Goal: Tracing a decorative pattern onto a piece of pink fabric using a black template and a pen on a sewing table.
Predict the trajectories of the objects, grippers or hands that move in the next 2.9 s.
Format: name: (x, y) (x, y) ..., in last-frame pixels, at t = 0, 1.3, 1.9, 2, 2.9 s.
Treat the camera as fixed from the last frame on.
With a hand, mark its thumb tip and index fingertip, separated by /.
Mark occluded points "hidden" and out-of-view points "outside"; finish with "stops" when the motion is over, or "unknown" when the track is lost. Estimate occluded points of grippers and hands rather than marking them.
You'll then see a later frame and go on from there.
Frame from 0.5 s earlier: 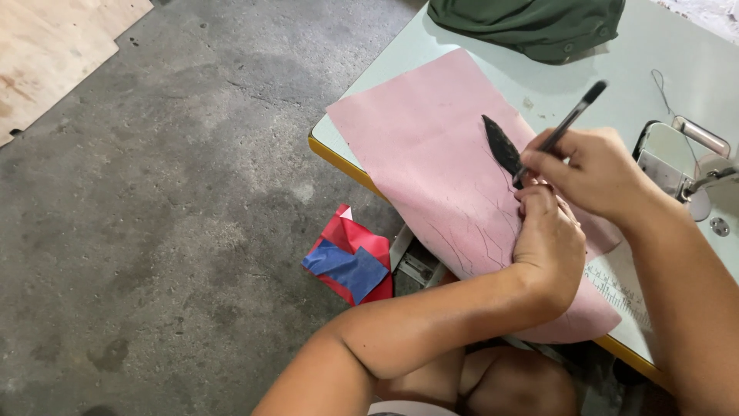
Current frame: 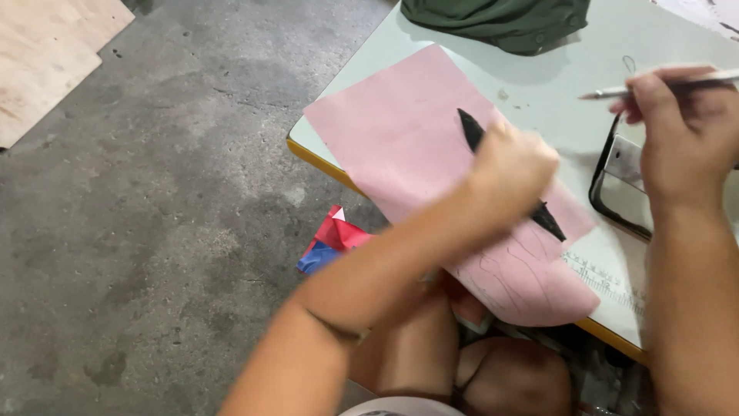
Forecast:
black decorative template: (512, 176) (521, 164) (522, 160) (523, 160) (561, 128)
black pen: (667, 86) (589, 195) (594, 191) (595, 191) (601, 160)
left hand: (519, 174)/(526, 179) (490, 132)/(496, 126) (489, 126)/(495, 118) (489, 123)/(494, 113) (439, 276)/(435, 258)
right hand: (626, 78)/(630, 83) (553, 211)/(567, 195) (566, 208)/(570, 196) (567, 207)/(570, 195) (567, 170)/(587, 161)

